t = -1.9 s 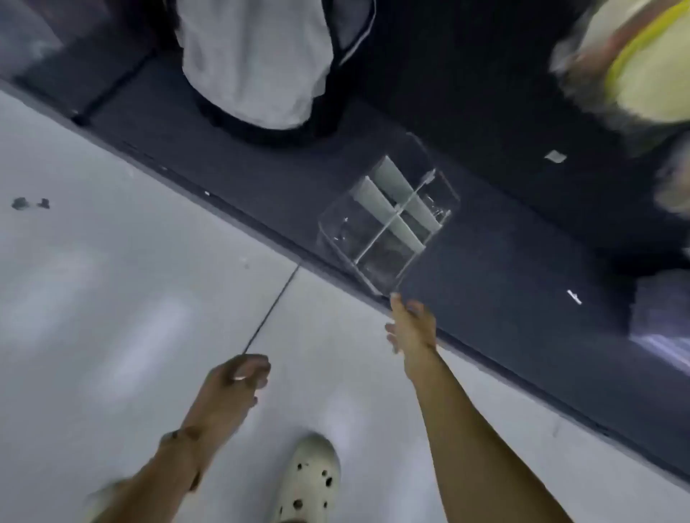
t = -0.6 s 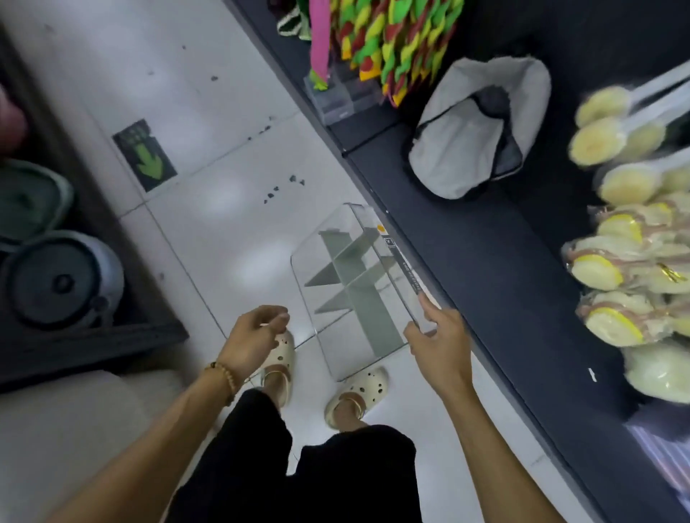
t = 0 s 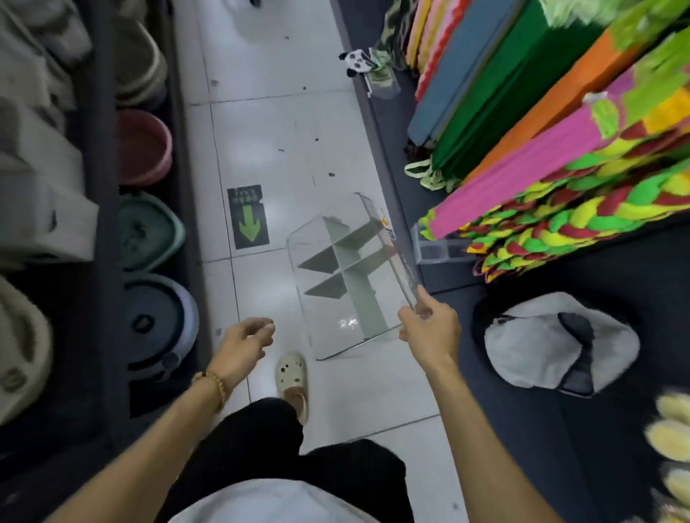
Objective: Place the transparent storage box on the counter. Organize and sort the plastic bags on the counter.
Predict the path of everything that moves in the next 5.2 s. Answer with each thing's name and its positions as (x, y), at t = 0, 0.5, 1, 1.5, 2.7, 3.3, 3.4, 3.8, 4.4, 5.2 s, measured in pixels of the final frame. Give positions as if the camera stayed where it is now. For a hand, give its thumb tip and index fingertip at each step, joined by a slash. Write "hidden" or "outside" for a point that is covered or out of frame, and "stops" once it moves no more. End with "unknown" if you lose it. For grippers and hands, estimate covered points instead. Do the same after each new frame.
transparent storage box with green dividers: (350, 275) (350, 125) outside outside outside outside outside outside outside outside
left hand: (270, 324)/(274, 323) (274, 115)/(278, 117) outside outside outside outside outside outside outside outside
right hand: (404, 309)/(416, 285) (388, 144)/(402, 134) outside outside outside outside outside outside outside outside

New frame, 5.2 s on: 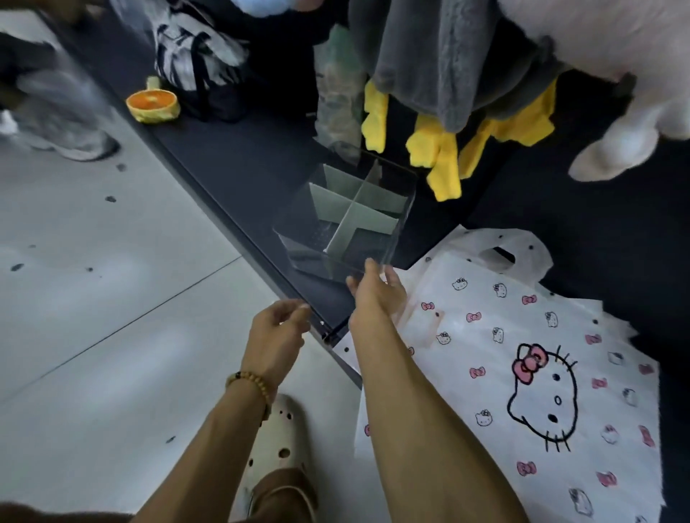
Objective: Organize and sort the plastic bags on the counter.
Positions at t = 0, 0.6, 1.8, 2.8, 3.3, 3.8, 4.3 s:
white Hello Kitty plastic bag: (523, 388) (523, 388) (452, 452) outside outside outside outside
left hand: (303, 303)/(307, 300) (406, 386)/(400, 373) (393, 420)/(410, 388) outside outside outside outside
right hand: (369, 261)/(379, 264) (477, 375)/(503, 359) (505, 404)/(535, 398) outside outside outside outside

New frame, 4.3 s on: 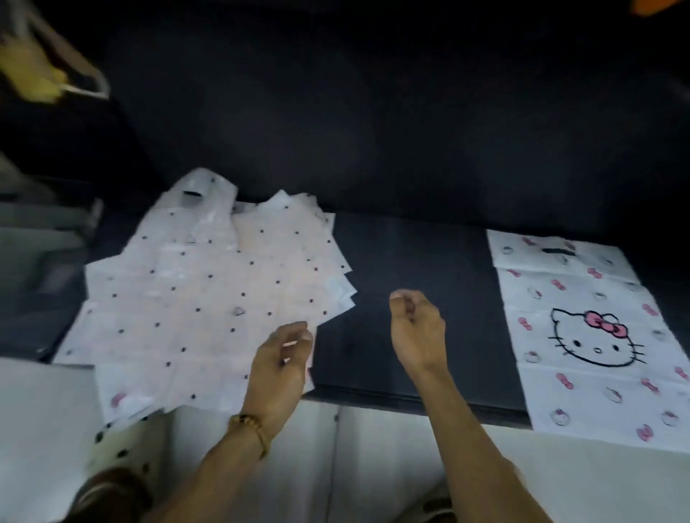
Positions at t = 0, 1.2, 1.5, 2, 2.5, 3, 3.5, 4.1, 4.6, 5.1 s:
bunch of pink polka-dot plastic bags: (205, 302) (228, 374) (221, 378) (238, 372) (247, 386) (197, 407) (240, 349) (208, 378) (199, 383) (209, 367)
left hand: (305, 337)/(310, 326) (92, 372)/(100, 371) (72, 368)/(79, 363) (97, 369)/(98, 366) (97, 376)/(102, 366) (19, 409)/(27, 391) (37, 348)/(73, 352) (49, 364)/(63, 360) (26, 370)/(31, 365) (6, 346)/(48, 342)
right hand: (397, 293)/(389, 293) (214, 319)/(226, 306) (202, 281)/(235, 266) (243, 245)/(232, 238) (200, 354)/(214, 362) (225, 299)/(242, 288) (187, 270)/(179, 280) (229, 314)/(243, 269) (231, 274)/(240, 288) (9, 333)/(21, 345)

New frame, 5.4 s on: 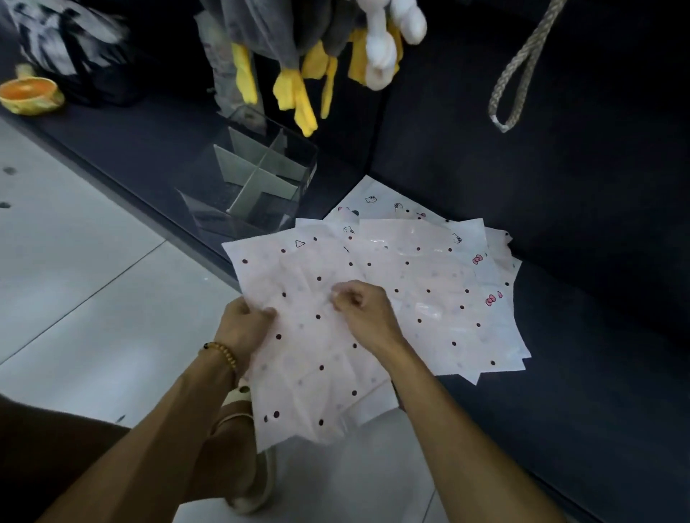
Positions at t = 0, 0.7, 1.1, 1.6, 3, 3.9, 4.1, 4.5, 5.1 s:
bunch of pink polka-dot plastic bags: (313, 340) (320, 315) (381, 339) (327, 337) (276, 326) (298, 328) (295, 329) (374, 349) (621, 433)
left hand: (270, 307)/(277, 304) (270, 280)/(278, 281) (334, 271)/(348, 269) (297, 297)/(296, 283) (231, 264)/(275, 270) (255, 319)/(261, 308) (255, 316)/(261, 305) (322, 304)/(326, 291) (495, 314)/(504, 310)
right hand: (337, 292)/(328, 292) (444, 259)/(446, 267) (424, 208)/(379, 234) (376, 272)/(363, 277) (314, 248)/(298, 253) (386, 298)/(394, 271) (413, 273)/(417, 265) (482, 253)/(470, 245) (591, 364)/(601, 359)

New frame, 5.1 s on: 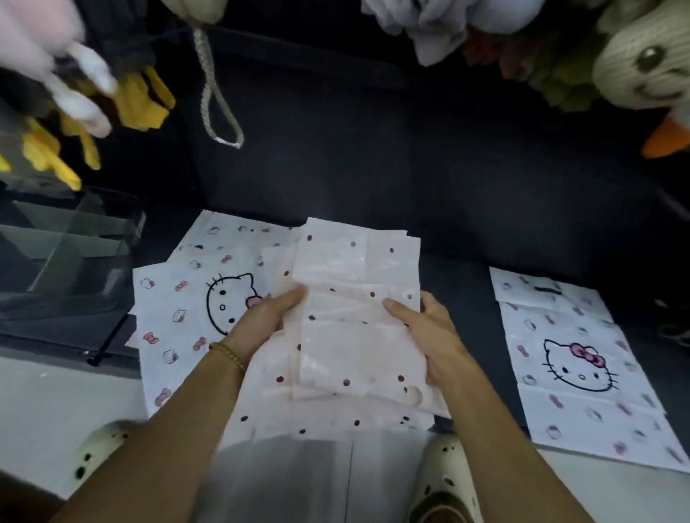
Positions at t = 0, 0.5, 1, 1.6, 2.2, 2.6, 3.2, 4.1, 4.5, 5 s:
bunch of pink polka-dot plastic bags: (345, 334) (444, 349) (461, 339) (455, 324) (460, 318) stops
bunch of white Hello Kitty plastic bags: (210, 307) (210, 307) (210, 307) (210, 307) (250, 281) (205, 271) (197, 271) (170, 357) (190, 331) (154, 274)
left hand: (304, 289)/(311, 283) (415, 316)/(407, 309) (422, 318)/(423, 319) (427, 327)/(422, 324) (241, 344)/(229, 319) (246, 336)/(238, 325) (200, 244)/(204, 250) (128, 311)/(138, 308) (144, 276)/(157, 281) (93, 198)/(131, 197)
right hand: (384, 299)/(396, 293) (490, 328)/(494, 349) (489, 327)/(496, 328) (463, 331)/(473, 320) (349, 310)/(357, 299) (314, 268)/(312, 267) (340, 221)/(335, 221) (338, 327)/(378, 311) (328, 265)/(324, 265) (319, 175)/(317, 181)

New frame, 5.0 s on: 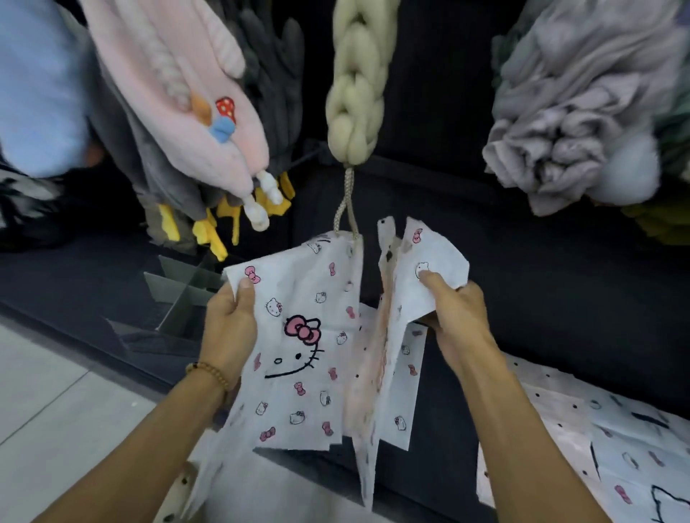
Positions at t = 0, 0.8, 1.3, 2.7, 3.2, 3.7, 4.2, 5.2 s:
bunch of white Hello Kitty plastic bags: (293, 350) (284, 385) (327, 403) outside (678, 512) stops
pink polka-dot plastic bag: hidden hidden hidden (379, 392) (379, 392) (379, 392) (358, 393) (315, 413)
left hand: (244, 275)/(267, 276) (256, 314)/(259, 281) (263, 346)/(270, 301) (632, 507)/(644, 478) (601, 475)/(601, 464) (335, 414)/(338, 406) (314, 366)/(314, 358) (307, 380)/(296, 366)
right hand: (418, 274)/(414, 278) (357, 286)/(367, 288) (408, 363)/(406, 346) outside (682, 487)/(666, 478) (429, 401)/(428, 398) (373, 349)/(367, 346) (368, 382)/(403, 361)

